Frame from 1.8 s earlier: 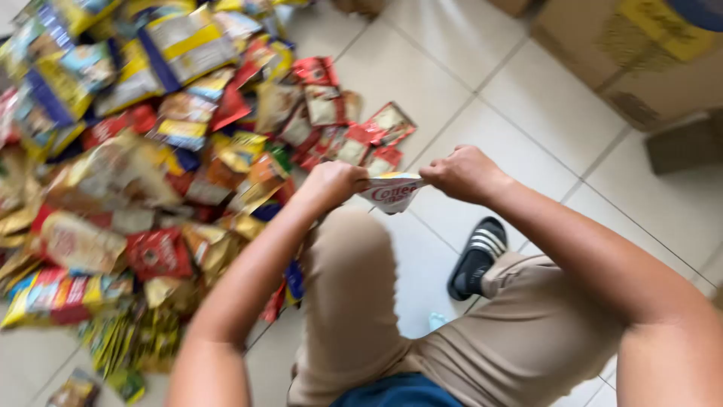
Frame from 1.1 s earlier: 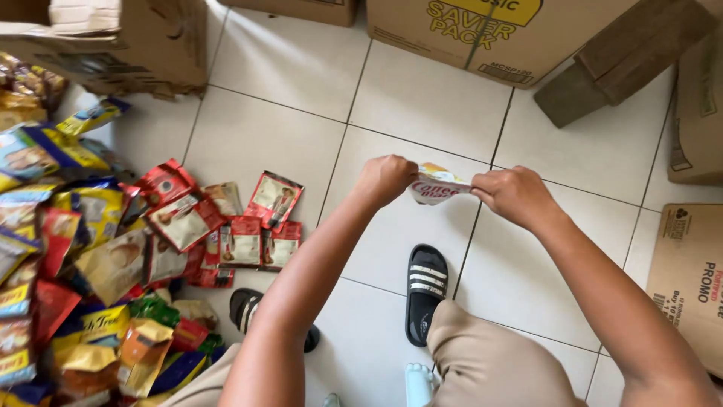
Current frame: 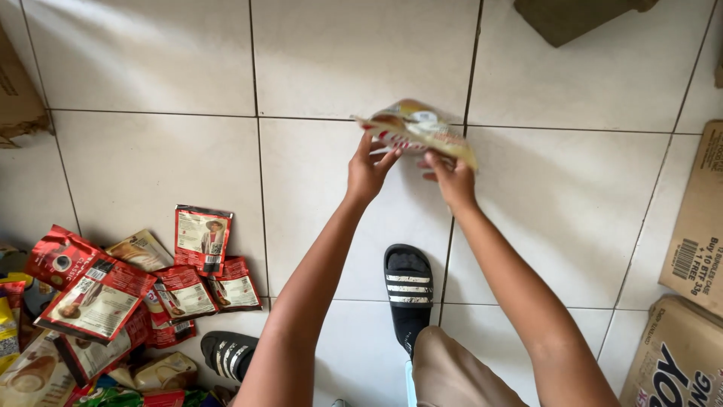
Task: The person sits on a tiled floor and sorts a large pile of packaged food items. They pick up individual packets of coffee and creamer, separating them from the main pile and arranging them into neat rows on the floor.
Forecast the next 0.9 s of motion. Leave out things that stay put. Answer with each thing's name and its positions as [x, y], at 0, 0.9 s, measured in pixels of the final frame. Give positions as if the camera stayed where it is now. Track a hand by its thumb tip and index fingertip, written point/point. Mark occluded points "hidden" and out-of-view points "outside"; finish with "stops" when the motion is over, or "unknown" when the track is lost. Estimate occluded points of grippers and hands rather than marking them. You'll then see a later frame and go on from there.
Coffee-mate creamer pouch: [416, 130] [543, 74]
left hand: [399, 152]/[378, 131] [521, 93]/[508, 59]
right hand: [426, 158]/[431, 147] [557, 101]/[565, 83]

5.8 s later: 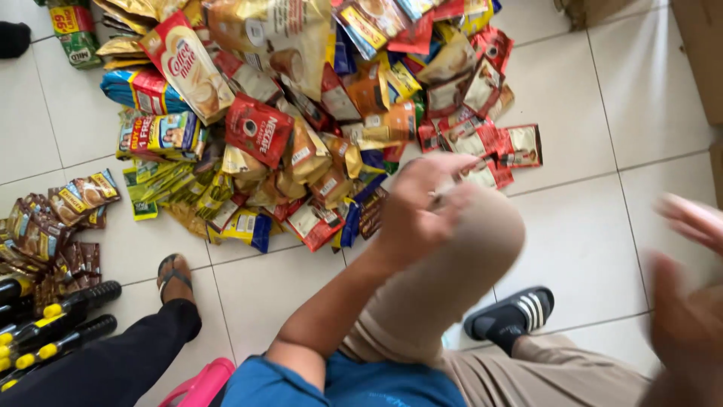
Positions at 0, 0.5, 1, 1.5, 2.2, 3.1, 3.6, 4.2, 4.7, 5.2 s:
Coffee-mate creamer pouch: [273, 34] [222, 18] [211, 18] [412, 56] outside outside [690, 342] outside outside outside
left hand: [470, 186]/[469, 161] [306, 107]/[261, 84] [244, 95]/[239, 79] [308, 20]/outside [633, 209]/[643, 217] [669, 271]/[665, 273] [607, 303]/[626, 286] [660, 341]/[673, 328] outside outside
right hand: [627, 262]/[653, 227] [313, 51]/[282, 5] [273, 36]/[252, 10] [443, 11]/[445, 9] [706, 283]/[706, 276] [701, 338]/[701, 336] [617, 374]/[640, 382] [638, 356]/[646, 362] outside outside

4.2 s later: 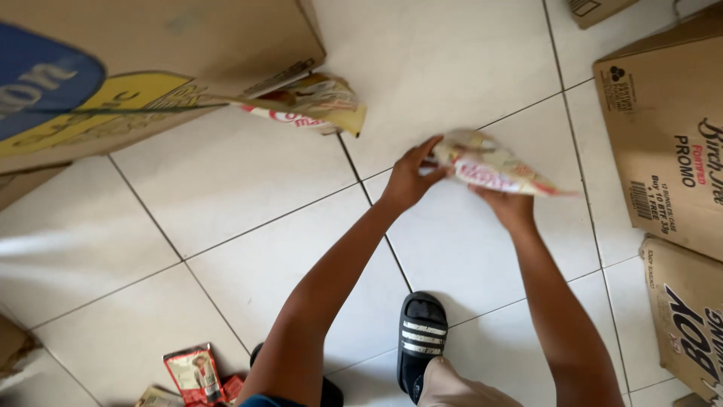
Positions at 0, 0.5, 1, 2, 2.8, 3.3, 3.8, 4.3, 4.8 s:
Coffee-mate creamer pouch: [307, 105] [307, 105] [307, 105] [366, 65] [511, 99] [566, 79] [568, 190] stops
Coffee-mate creamer pouch: [491, 165] [637, 41] outside [541, 135] stops
left hand: [450, 172]/[439, 136] [575, 65]/[555, 34] [572, 51]/[551, 12] [361, 97]/[336, 69] [473, 128]/[464, 92] [514, 113]/[506, 69] [288, 285]/[285, 257] outside/[247, 390] outside
right hand: [472, 188]/[486, 169] [586, 83]/[611, 59] [598, 48]/[656, 7] [382, 120]/[402, 80] [502, 122]/[540, 108] [529, 97]/[576, 92] [455, 224]/[468, 214] [316, 337]/[314, 324] outside

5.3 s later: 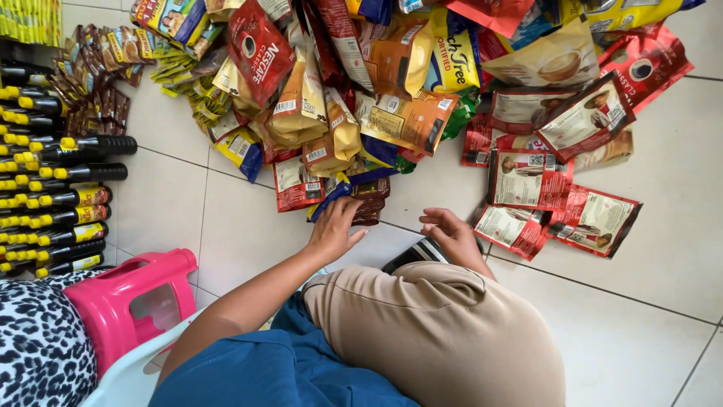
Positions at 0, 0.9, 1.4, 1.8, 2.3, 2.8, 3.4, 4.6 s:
larger red Nescafe pouch: [585, 116] [588, 98] [670, 169] outside outside outside outside outside
red Nescafe packet: [594, 220] [594, 220] [594, 220] [594, 220] [594, 220] [594, 220] [594, 220] [626, 287]
left hand: [364, 231]/[358, 202] [540, 137]/[532, 108] [636, 172]/[651, 119] [701, 277]/[694, 274] outside outside outside [595, 306]/[632, 282]
right hand: [429, 227]/[425, 213] [542, 136]/[616, 102] [631, 186]/[635, 175] [699, 330]/[707, 316] outside outside outside [605, 332]/[610, 316]

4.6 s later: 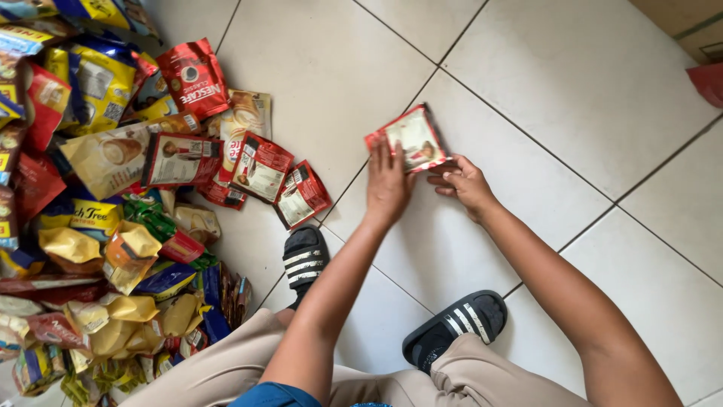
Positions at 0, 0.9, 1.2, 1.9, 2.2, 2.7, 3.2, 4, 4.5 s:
red Nescafe packet: [408, 140] [689, 136] outside outside outside hidden hidden outside outside
red Nescafe packet: [300, 196] [300, 196] [300, 196] [300, 196] [300, 196] [300, 196] [310, 184] [451, 195] [547, 204]
left hand: [413, 173]/[394, 140] [646, 125]/[646, 106] [688, 94]/[688, 74] [708, 114]/[716, 97] [702, 115]/[702, 84] [497, 137]/[490, 118] [326, 182]/[291, 179] [416, 191]/[407, 179] [514, 189]/[515, 178]
right hand: [446, 173]/[442, 157] [687, 157]/[697, 157] [717, 132]/outside outside outside [578, 125]/[593, 105] [373, 182]/[366, 158] [475, 240]/[481, 202] [548, 222]/[563, 203]

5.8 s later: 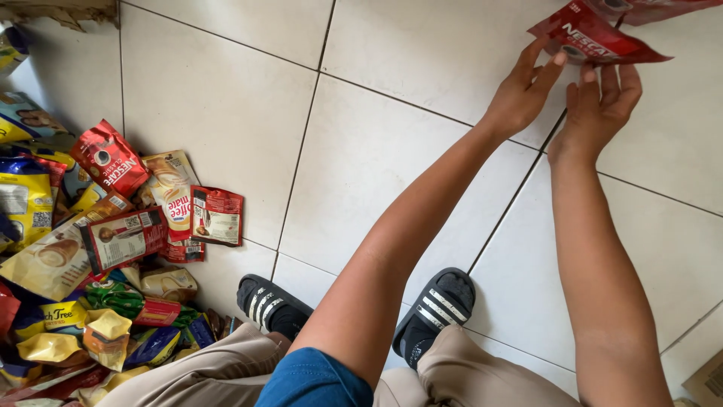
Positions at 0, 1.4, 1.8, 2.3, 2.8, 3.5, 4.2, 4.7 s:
red Nescafe packet: [593, 40] [578, 1] stops
red Nescafe packet: [216, 216] [216, 216] [216, 216] [218, 217] [223, 208] [242, 176] [322, 141] [448, 28]
left hand: [562, 59]/[545, 36] [286, 150]/[280, 130] [186, 231]/[172, 221] [198, 240]/[179, 230] [196, 236]/[177, 220] [182, 173]/[220, 179] [280, 139]/[285, 130] [410, 15]/[409, 10]
right hand: [590, 76]/[622, 59] [484, 131]/[488, 105] [240, 215]/[233, 192] [230, 260]/[185, 238] [229, 270]/[183, 231] [212, 196]/[202, 193] [329, 160]/[319, 142] [471, 37]/[477, 24]

